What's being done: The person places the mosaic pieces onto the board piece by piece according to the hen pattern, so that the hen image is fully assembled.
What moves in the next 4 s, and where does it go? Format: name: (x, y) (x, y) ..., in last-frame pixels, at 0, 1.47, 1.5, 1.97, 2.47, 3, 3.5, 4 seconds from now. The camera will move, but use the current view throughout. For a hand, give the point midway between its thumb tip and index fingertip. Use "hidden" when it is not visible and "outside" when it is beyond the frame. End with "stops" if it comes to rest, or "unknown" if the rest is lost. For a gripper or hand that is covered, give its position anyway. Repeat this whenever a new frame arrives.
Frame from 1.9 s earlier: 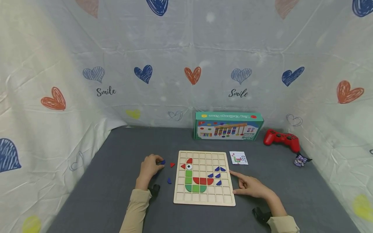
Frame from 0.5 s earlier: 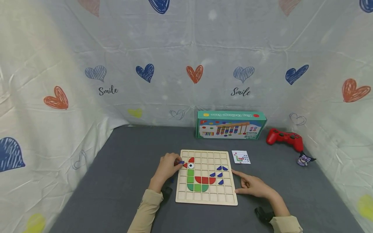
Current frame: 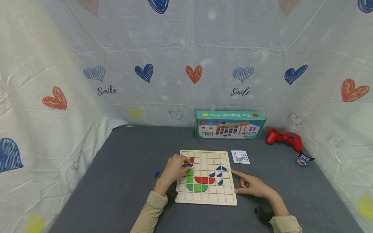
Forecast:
blue half-circle mosaic piece: (190, 165) (218, 172) (219, 172) (224, 172) (226, 174) stops
left hand: (189, 167) (218, 173) (218, 173) (223, 174) stops

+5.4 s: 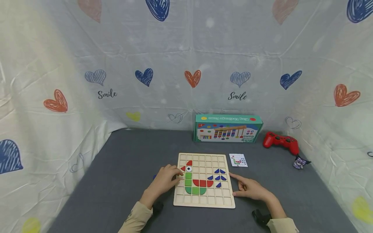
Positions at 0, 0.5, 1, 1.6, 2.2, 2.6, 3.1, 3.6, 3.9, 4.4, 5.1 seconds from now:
blue half-circle mosaic piece: (154, 177) hidden hidden (150, 178) (160, 180) (169, 181) (183, 182) (197, 184) (203, 185) (213, 185) (223, 184)
left hand: (181, 178) (165, 180) (154, 180) (150, 181) (161, 181) (171, 182) (183, 183) (198, 187) (204, 187) (213, 187) (225, 186)

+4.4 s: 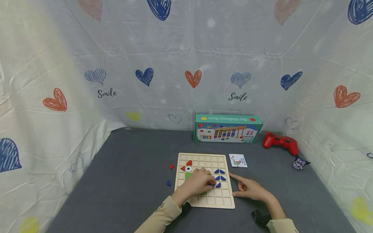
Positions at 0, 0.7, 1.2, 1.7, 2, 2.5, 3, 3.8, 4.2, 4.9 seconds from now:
blue half-circle mosaic piece: (213, 185) (223, 185) stops
left hand: (213, 187) (224, 187) (226, 187) (226, 189) (225, 189) (219, 188) (207, 185) (182, 182) (174, 182) (169, 186)

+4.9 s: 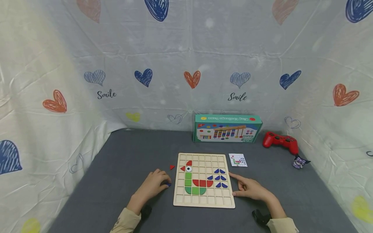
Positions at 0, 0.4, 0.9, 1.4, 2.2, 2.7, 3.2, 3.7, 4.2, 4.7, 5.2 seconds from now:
blue half-circle mosaic piece: (169, 184) (174, 184) (183, 185) (195, 187) (213, 191) (222, 192) (226, 192) stops
left hand: (169, 186) (174, 185) (183, 186) (197, 190) (214, 194) (224, 196) (227, 195) (227, 197) (221, 194) (205, 188) (187, 178)

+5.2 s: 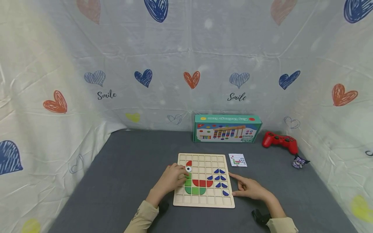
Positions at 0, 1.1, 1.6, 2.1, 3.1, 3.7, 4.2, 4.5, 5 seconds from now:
red triangular mosaic piece: (171, 167) (171, 167) (172, 167) (172, 168) (178, 175) (186, 183) (192, 190) (195, 196) (196, 201)
left hand: (187, 178) (170, 169) (171, 168) (171, 169) (178, 177) (185, 185) (192, 193) (195, 199) (195, 203)

